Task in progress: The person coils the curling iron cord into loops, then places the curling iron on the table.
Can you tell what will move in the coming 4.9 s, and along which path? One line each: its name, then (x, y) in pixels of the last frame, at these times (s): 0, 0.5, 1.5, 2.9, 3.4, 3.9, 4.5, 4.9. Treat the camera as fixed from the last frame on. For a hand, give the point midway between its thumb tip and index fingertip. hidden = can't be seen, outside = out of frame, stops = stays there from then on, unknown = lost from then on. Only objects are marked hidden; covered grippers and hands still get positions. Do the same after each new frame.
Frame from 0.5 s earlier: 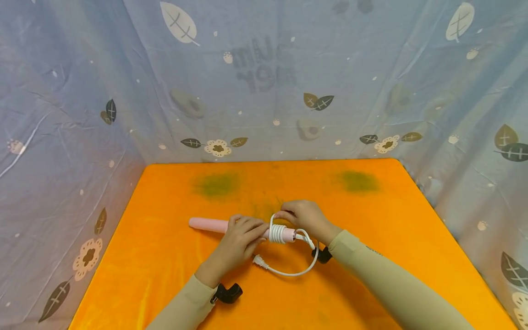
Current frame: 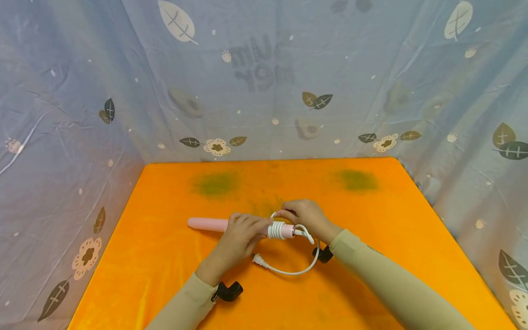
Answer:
pink curling iron with white cord: (244, 227) (245, 227) (224, 203) (234, 221) (240, 233) (242, 233) (232, 215) (211, 198)
left hand: (270, 231) (269, 232) (244, 192) (264, 215) (270, 239) (268, 236) (252, 207) (224, 186)
right hand: (281, 219) (283, 219) (286, 224) (259, 232) (274, 204) (286, 205) (282, 216) (283, 213)

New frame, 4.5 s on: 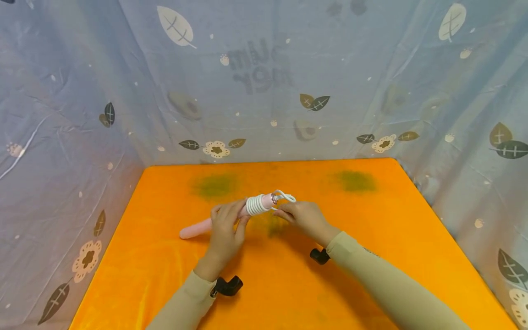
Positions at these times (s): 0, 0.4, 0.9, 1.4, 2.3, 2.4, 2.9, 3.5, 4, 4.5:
pink curling iron with white cord: (231, 215) (210, 199) (211, 203) (222, 215) (236, 241) (237, 244) (241, 243) (232, 224) (232, 217) (234, 229)
left hand: (250, 208) (222, 187) (228, 188) (248, 202) (264, 245) (265, 248) (264, 247) (253, 217) (256, 209) (265, 226)
right hand: (280, 216) (281, 214) (279, 239) (262, 259) (272, 211) (274, 207) (278, 208) (281, 220) (272, 242) (272, 230)

